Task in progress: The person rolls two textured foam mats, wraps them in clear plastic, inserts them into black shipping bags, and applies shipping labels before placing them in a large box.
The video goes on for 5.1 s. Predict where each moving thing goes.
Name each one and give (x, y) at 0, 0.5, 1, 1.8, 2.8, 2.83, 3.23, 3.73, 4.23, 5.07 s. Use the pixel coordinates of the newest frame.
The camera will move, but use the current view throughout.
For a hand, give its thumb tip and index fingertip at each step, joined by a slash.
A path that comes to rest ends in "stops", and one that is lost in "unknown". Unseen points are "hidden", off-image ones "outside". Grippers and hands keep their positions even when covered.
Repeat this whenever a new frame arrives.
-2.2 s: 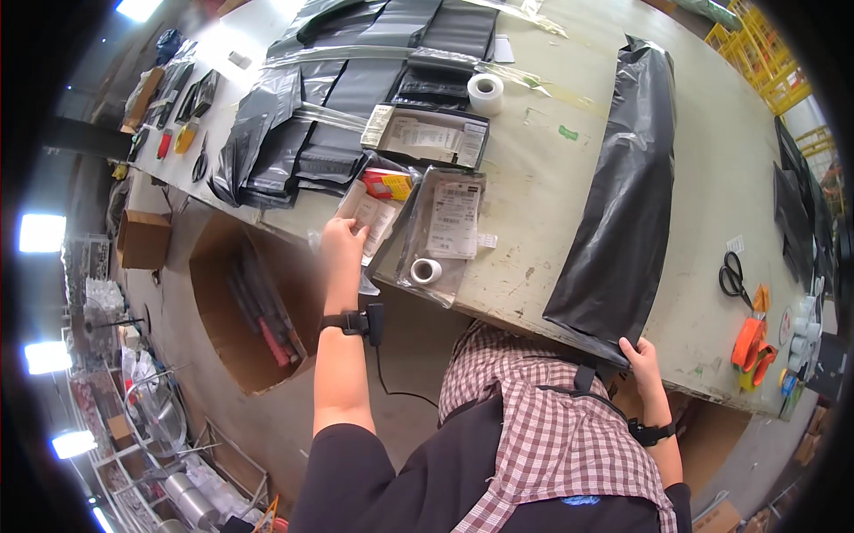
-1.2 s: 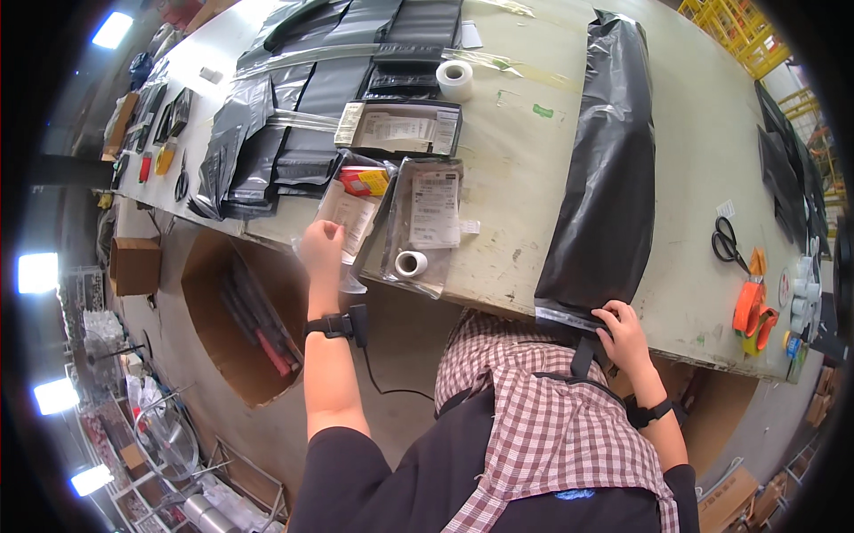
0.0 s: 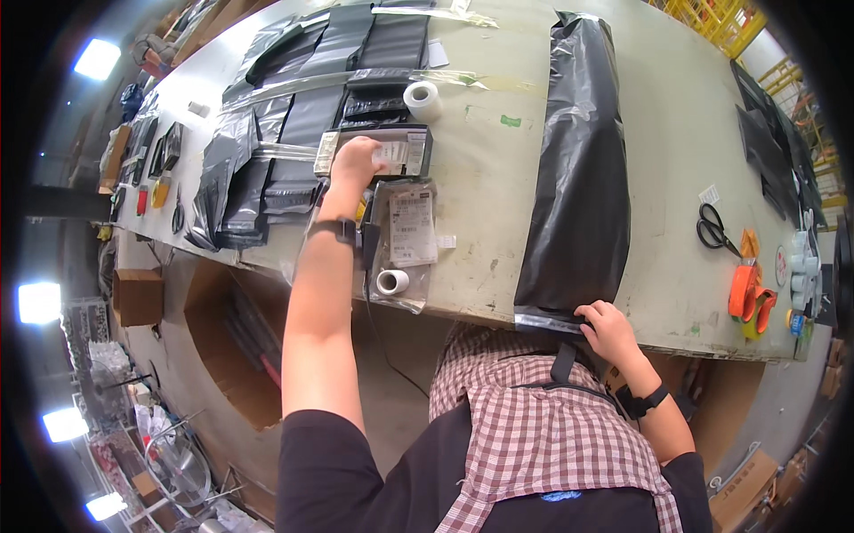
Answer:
large black shipping bag: (580, 173) (580, 170) (589, 178) (580, 173) (593, 185) (590, 186) (594, 188) (586, 189) (594, 185) (601, 239)
small white paper slip: (390, 156) (379, 151) (391, 148) (590, 297) hidden hidden hidden hidden hidden hidden
left hand: (378, 155)/(374, 140) (373, 160)/(374, 151) (399, 150)/(402, 145) (540, 289)/(549, 277) (518, 304)/(523, 261) (512, 310)/(518, 267) (573, 322)/(581, 310) (545, 346)/(547, 339) (538, 248)/(544, 229) (629, 273)/(594, 203)
right hand: (585, 324)/(581, 310) (585, 324)/(581, 311) (585, 325)/(578, 314) (591, 293)/(607, 288) (598, 315)/(601, 303) (611, 304)/(618, 295) (594, 316)/(589, 328) (589, 318)/(577, 326) (601, 295)/(583, 285) (653, 195)/(653, 210)

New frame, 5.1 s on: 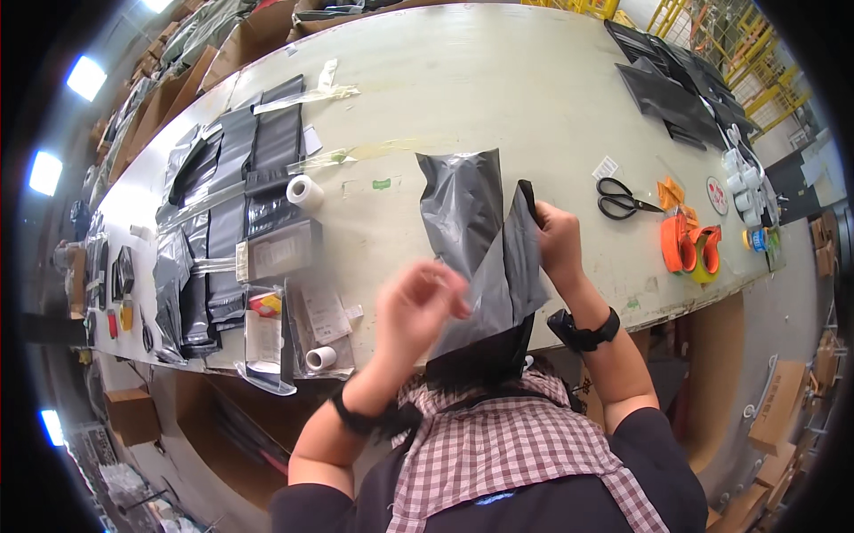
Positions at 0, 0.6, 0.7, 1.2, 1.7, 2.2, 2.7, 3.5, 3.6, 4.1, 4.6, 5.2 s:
large black shipping bag: (478, 266) (473, 235) (479, 257) (476, 264) (470, 260) (468, 262) (462, 270) stops
printed shipping label: (326, 310) (326, 310) (326, 310) (326, 310) (323, 296) (332, 304) (380, 299) (481, 277) (482, 275) (483, 275) (462, 301) (454, 305)
left hand: (473, 302)/(442, 243) (515, 260)/(482, 226) (463, 221)/(449, 213) (437, 221)/(418, 195) (344, 295)/(316, 295) (333, 294)/(320, 305) (371, 276)/(367, 279) (454, 312)/(452, 314) (459, 322)/(457, 323) (458, 327)/(456, 325) (466, 344)/(467, 342) (467, 330)/(466, 332)
right hand: (518, 204)/(528, 216) (514, 199)/(527, 217) (514, 198)/(527, 218) (504, 209)/(514, 211) (529, 286)/(522, 276) (527, 283)/(520, 282) (460, 326)/(450, 278) (482, 285)/(469, 293) (485, 281)/(472, 289) (496, 271)/(474, 287) (479, 283)/(474, 273) (476, 324)/(475, 325)

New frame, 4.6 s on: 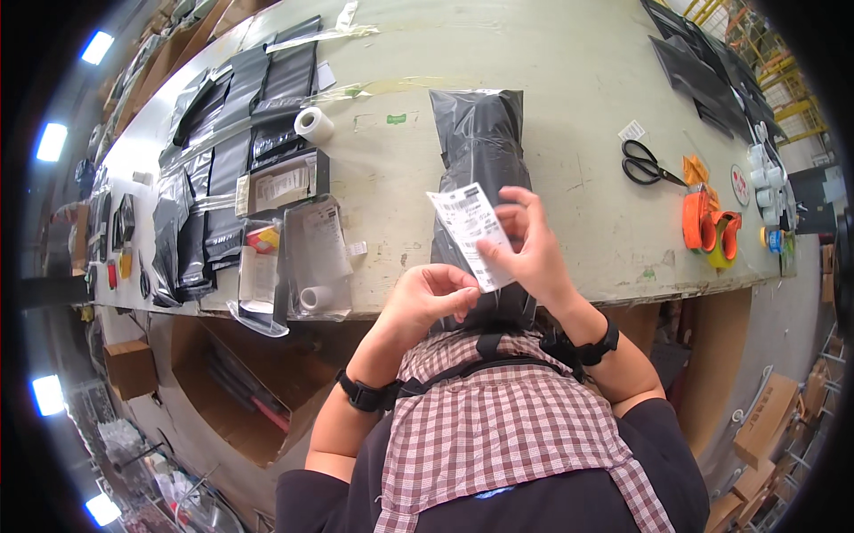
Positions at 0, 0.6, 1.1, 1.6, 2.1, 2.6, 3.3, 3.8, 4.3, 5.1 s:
large black shipping bag: (482, 207) (482, 207) (482, 207) (482, 200) (451, 219) (458, 258) (487, 248) (483, 266) (502, 253) (419, 214)
printed shipping label: (474, 237) (465, 242) (586, 163) (502, 223) (432, 260) (442, 313) (445, 310) (454, 330) (481, 282) hidden
orange tape dispenser with green-printed tape: (698, 220) (698, 220) (698, 220) (698, 220) (698, 220) (694, 217) (537, 304) (545, 304) (580, 270) (517, 226)
left hand: (474, 289)/(474, 287) (476, 274)/(475, 277) (333, 404)/(333, 406) (464, 273)/(476, 232) (447, 273)/(408, 213) (449, 321)/(419, 253) (459, 227)/(465, 230) (462, 243)/(449, 219) (476, 228)/(459, 230) (405, 253)/(372, 234)
right hand: (493, 223)/(487, 213) (486, 268)/(484, 269) (600, 195)/(589, 189) (477, 259)/(465, 224) (514, 316)/(501, 299) (672, 225)/(685, 234) (560, 350)/(552, 328) (544, 299)/(552, 313) (590, 265)/(588, 285) (516, 222)/(528, 229)

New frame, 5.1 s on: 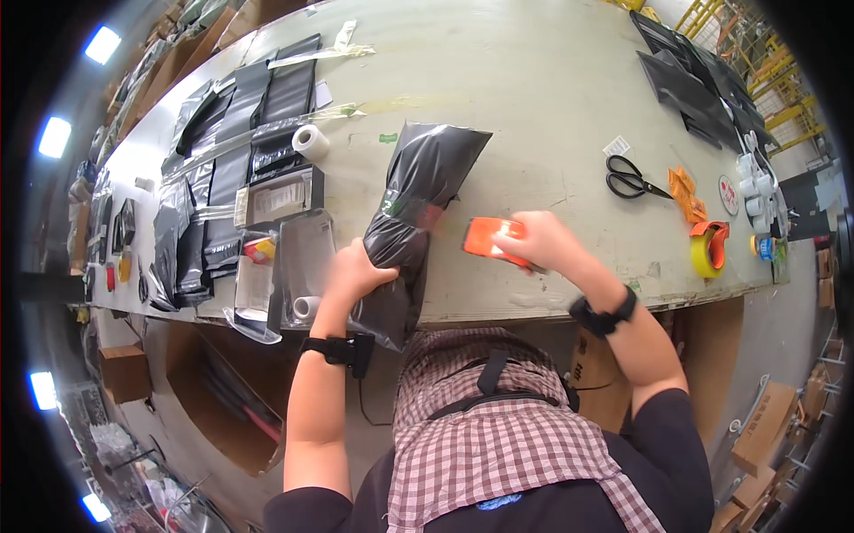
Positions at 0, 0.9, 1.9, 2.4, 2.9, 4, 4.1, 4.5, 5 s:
large black shipping bag: (407, 229) (463, 213) hidden hidden hidden hidden hidden hidden hidden
orange tape dispenser with green-printed tape: (499, 241) (617, 204) stops
left hand: (393, 268)/(362, 249) (467, 260)/(469, 252) (414, 268)/(416, 253) (434, 332)/(437, 312) (431, 322)/(436, 313) (625, 371)/(630, 372) (622, 372)/(633, 369) (577, 346)/(583, 346) (591, 317)/(583, 303)
right hand: (499, 237)/(512, 243) (482, 231)/(487, 205) (458, 196)/(430, 175) (606, 254)/(603, 235) (620, 339)/(626, 317) (575, 415)/(572, 414) (573, 417)/(570, 416) (584, 399)/(580, 397) (634, 397)/(641, 393)

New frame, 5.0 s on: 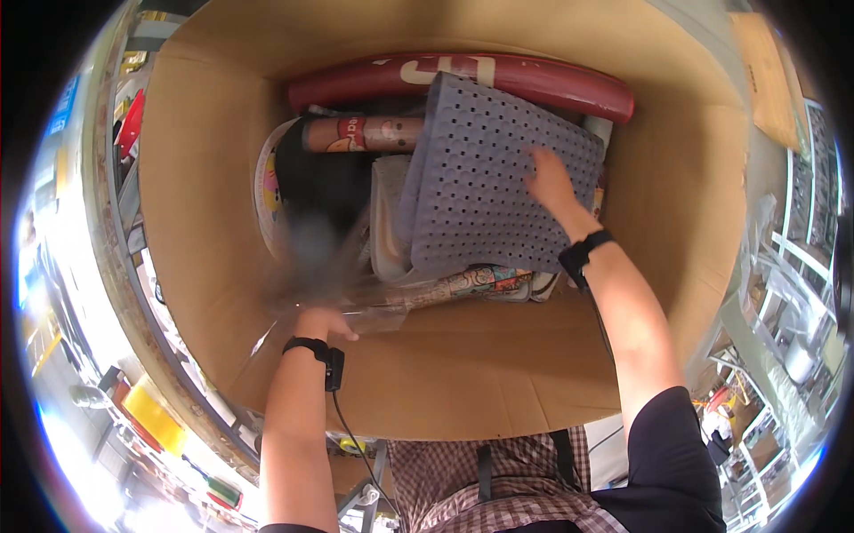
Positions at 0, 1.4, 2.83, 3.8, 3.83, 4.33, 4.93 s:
rolled gray mat with pink bear wrapper: (364, 133) (293, 449) (224, 411) (249, 438) (249, 439) (291, 469) (351, 503)
narrow black shipping bag: hidden hidden outside outside outside (267, 520) (251, 498)
left hand: (355, 335)/(344, 326) outside outside outside outside (323, 532)/(303, 523) (301, 502)/(282, 499)
right hand: (529, 173)/(525, 150) (361, 504)/(303, 506) (228, 475)/(195, 463) (285, 506)/(241, 490) (285, 505)/(241, 487) outside/(292, 505) outside

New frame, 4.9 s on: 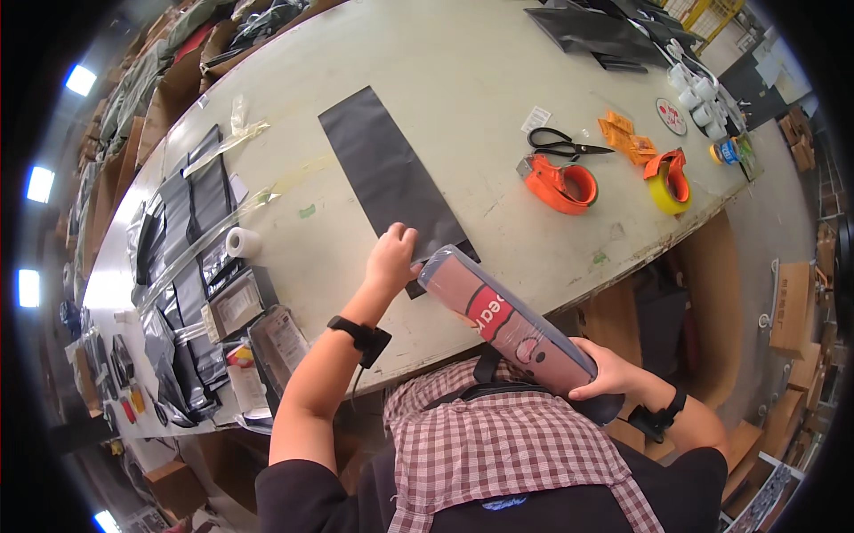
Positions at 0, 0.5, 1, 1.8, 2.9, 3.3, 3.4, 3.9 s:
rolled gray mat with pink bear wrapper: (514, 329) (495, 322) (420, 289) (425, 273) hidden hidden hidden hidden
narrow black shipping bag: (394, 180) (391, 154) (402, 143) (391, 144) (383, 197) stops
left hand: (412, 261)/(416, 233) (404, 237)/(406, 225) (371, 223)/(365, 226) (372, 235)/(374, 237) (404, 311)/(403, 311) (247, 311)/(241, 299) stops
right hand: (571, 397)/(561, 340) (547, 341)/(520, 350) (437, 269)/(447, 273) (404, 192)/(412, 193) (427, 287)/(427, 281) (429, 299)/(426, 284) stops

